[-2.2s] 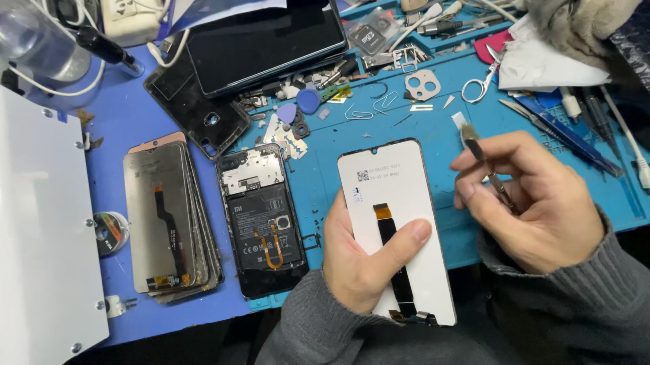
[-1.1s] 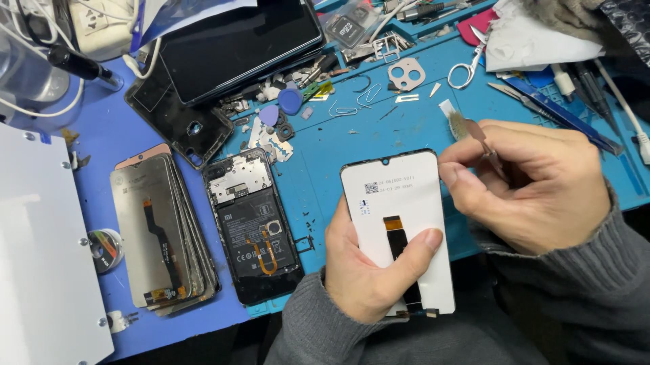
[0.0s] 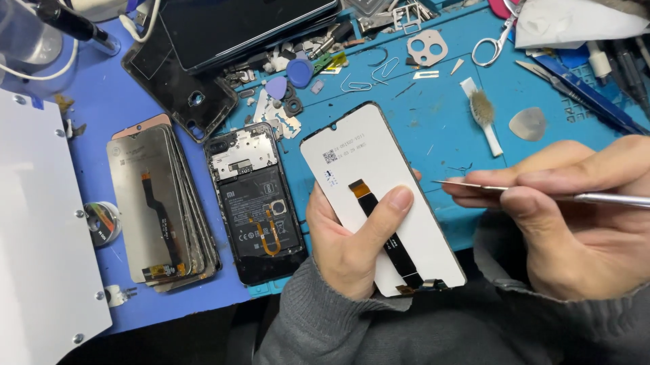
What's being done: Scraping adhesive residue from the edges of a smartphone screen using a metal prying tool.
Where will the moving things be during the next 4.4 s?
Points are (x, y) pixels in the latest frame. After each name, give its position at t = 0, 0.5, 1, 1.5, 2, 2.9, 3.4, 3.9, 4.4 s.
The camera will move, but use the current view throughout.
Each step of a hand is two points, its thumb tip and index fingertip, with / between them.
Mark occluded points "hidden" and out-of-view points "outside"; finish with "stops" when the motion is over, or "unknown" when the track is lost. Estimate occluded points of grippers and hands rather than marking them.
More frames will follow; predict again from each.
white-backed smartphone screen: (382, 201) (375, 199) (367, 197) (354, 204) (356, 204) (345, 199) stops
metal prying tool: (564, 196) (537, 230) (533, 263) (528, 273) (541, 276) (518, 259) (514, 261) (510, 250) (529, 259)
left hand: (404, 192)/(400, 172) (399, 190)/(396, 179) (388, 184)/(370, 174) (375, 197)/(356, 184) (364, 192)/(374, 192) (364, 194)/(337, 179) (368, 192)/(340, 180) (386, 200)/(355, 183) (378, 200)/(349, 180)
right hand: (511, 184)/(538, 172) (508, 211)/(525, 215) (499, 248)/(462, 265) (489, 262)/(449, 247) (476, 257)/(424, 266) (504, 252)/(481, 240) (503, 280)/(521, 258) (485, 254)/(514, 237) (493, 287)/(462, 252)

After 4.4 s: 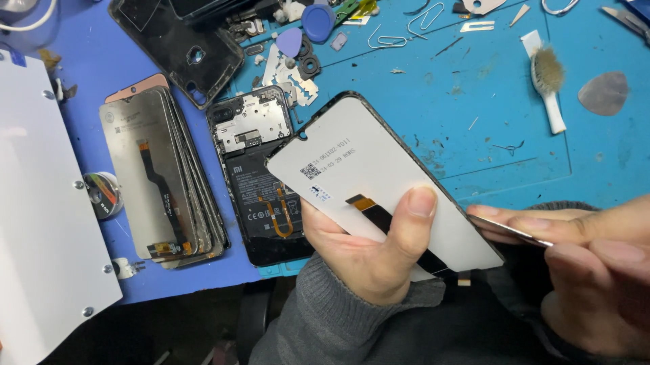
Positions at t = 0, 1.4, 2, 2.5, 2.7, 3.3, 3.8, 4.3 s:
white-backed smartphone screen: (380, 189) (377, 186) (379, 196) (374, 196) (379, 202) (381, 199) (374, 194) (369, 188)
metal prying tool: (589, 260) (583, 266) (568, 269) (571, 289) (565, 297) (568, 293) (551, 287) (565, 305)
left hand: (419, 190)/(380, 162) (416, 185)/(377, 162) (423, 194)/(376, 171) (412, 191)/(336, 145) (416, 197)/(364, 168) (417, 192)/(361, 163) (413, 190)/(329, 140) (397, 178)/(343, 142)
right hand: (537, 286)/(503, 245) (567, 252)/(607, 248) (571, 277)/(514, 238) (561, 285)/(506, 248) (554, 303)/(502, 244) (549, 277)/(478, 236) (526, 263)/(467, 216) (549, 300)/(499, 250)

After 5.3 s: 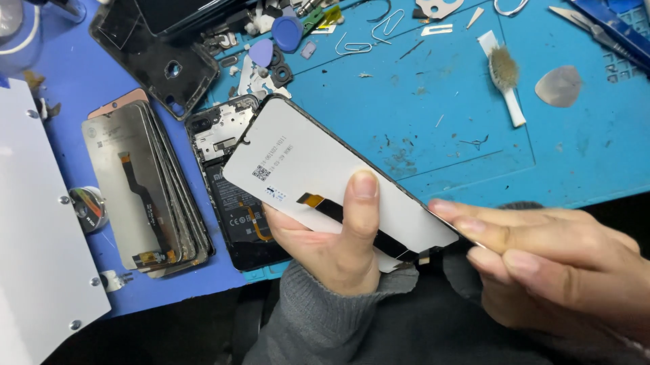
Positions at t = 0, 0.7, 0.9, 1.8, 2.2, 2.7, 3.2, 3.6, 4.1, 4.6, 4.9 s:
white-backed smartphone screen: (335, 187) (334, 190) (331, 189) (333, 190) (327, 185) (328, 176) (322, 175) (325, 175) (316, 176) (317, 177) (318, 182)
metal prying tool: (530, 280) (536, 284) (534, 280) (532, 273) (547, 274) (520, 269) (543, 275) (517, 270) (551, 256) (524, 289) (536, 283)
left hand: (364, 175)/(296, 137) (360, 178)/(305, 148) (361, 181)/(298, 144) (362, 178)/(307, 148) (351, 168)/(303, 145) (343, 167)/(309, 136) (346, 165)/(312, 139) (349, 167)/(327, 149) (337, 170)/(314, 143) (338, 172)/(316, 151) (344, 177)/(312, 147)
right hand: (502, 268)/(453, 231) (508, 269)/(457, 235) (515, 266)/(454, 229) (512, 262)/(454, 228) (530, 255)/(468, 232) (498, 254)/(440, 233) (520, 255)/(458, 230) (496, 261)/(443, 221) (523, 241)/(466, 238) (499, 288)/(482, 248) (516, 268)/(453, 238)

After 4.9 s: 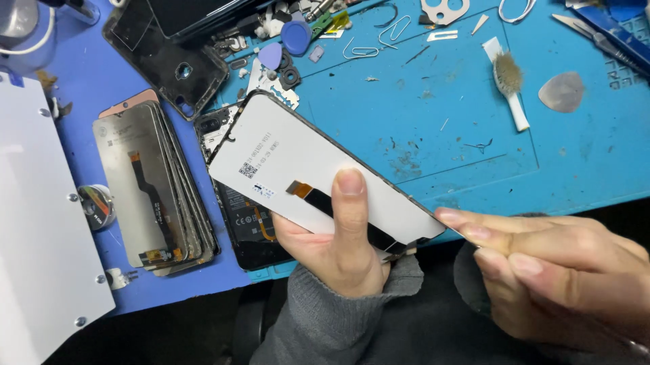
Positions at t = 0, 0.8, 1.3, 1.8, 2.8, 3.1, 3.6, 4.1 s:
white-backed smartphone screen: (321, 178) (325, 176) (323, 176) (327, 179) (331, 184) (339, 178) (371, 187) (383, 208)
metal prying tool: (536, 282) (537, 253) (511, 275) (529, 272) (520, 265) (531, 262) (551, 236) (553, 260)
left hand: (347, 174)/(315, 144) (350, 172)/(310, 140) (354, 173)/(329, 155) (357, 177)/(321, 148) (370, 182)/(347, 174) (375, 173)/(365, 163) (417, 187)/(403, 188) (374, 167)/(357, 164)
right hand: (516, 267)/(454, 238) (481, 216)/(493, 264) (472, 286)/(482, 246) (500, 256)/(443, 223) (498, 252)/(441, 222) (509, 250)/(453, 222) (472, 185)/(441, 167) (499, 244)/(489, 220)

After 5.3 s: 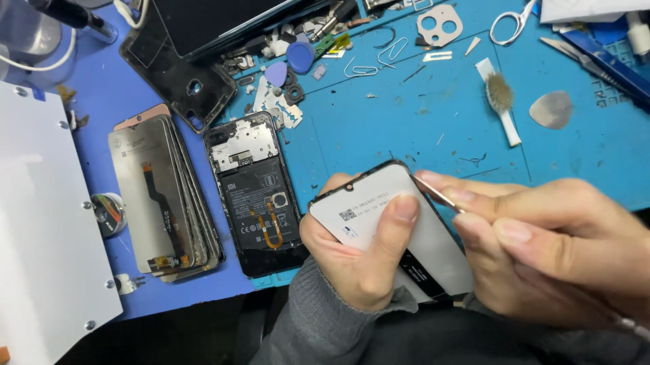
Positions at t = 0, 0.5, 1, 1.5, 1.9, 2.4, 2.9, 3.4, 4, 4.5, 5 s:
white-backed smartphone screen: (398, 233) (402, 240) (402, 241) (402, 240) (401, 239) (402, 237) (404, 242) (403, 251) (408, 253) (412, 250) (415, 246)
metal prying tool: (523, 253) (527, 259) (531, 256) (538, 267) (532, 260) (524, 252) (570, 264) (491, 200) (519, 178) (528, 195) (510, 192)
left hand: (407, 201)/(386, 207) (392, 191)/(384, 210) (400, 196)/(393, 208) (399, 189)/(408, 177) (401, 195)/(398, 194) (400, 192)/(383, 209) (401, 195)/(387, 208) (387, 189)/(363, 187) (409, 192)/(379, 185) (424, 198)/(394, 192) (423, 192)/(394, 187)
right hand: (501, 234)/(451, 246) (501, 236)/(440, 227) (510, 238)/(450, 222) (514, 248)/(454, 225) (509, 244)/(447, 216) (503, 233)/(443, 230) (551, 251)/(483, 189) (436, 217)/(428, 207) (444, 190)/(442, 186) (453, 191)/(456, 196) (455, 187)/(450, 195)

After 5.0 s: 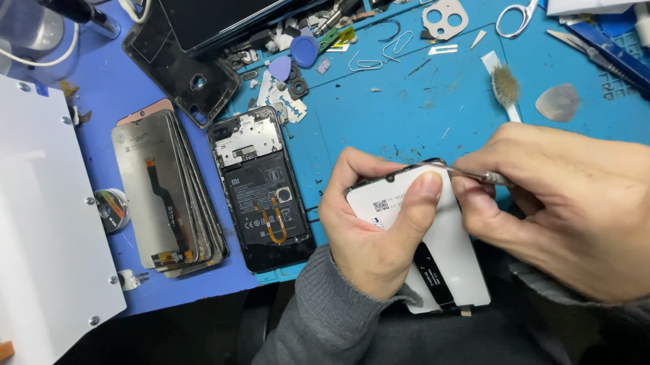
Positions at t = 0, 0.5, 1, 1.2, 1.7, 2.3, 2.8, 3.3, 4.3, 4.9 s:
white-backed smartphone screen: (420, 237) (417, 239) (415, 237) (405, 232) (391, 209) (377, 208) (377, 212) (379, 214) stops
metal prying tool: (518, 182) (525, 172) (530, 188) (574, 182) (577, 199) (518, 254) (520, 258) (516, 254) (530, 269) (533, 271)
left hand: (429, 183)/(399, 179) (425, 181)/(392, 177) (419, 180)/(387, 176) (383, 171)/(360, 172) (348, 174)/(343, 169) (374, 178)/(351, 167) (371, 177)/(342, 192) (388, 180)/(350, 205) (397, 189)/(354, 202) (400, 190)/(354, 202)
right hand: (461, 178)/(456, 186) (486, 161)/(484, 176) (466, 190)/(458, 183) (646, 146)/(496, 163) (497, 190)/(498, 189) (480, 271)/(474, 223) (485, 243)/(447, 224) (491, 247)/(451, 224) (504, 263)/(467, 233) (510, 265)/(468, 232)

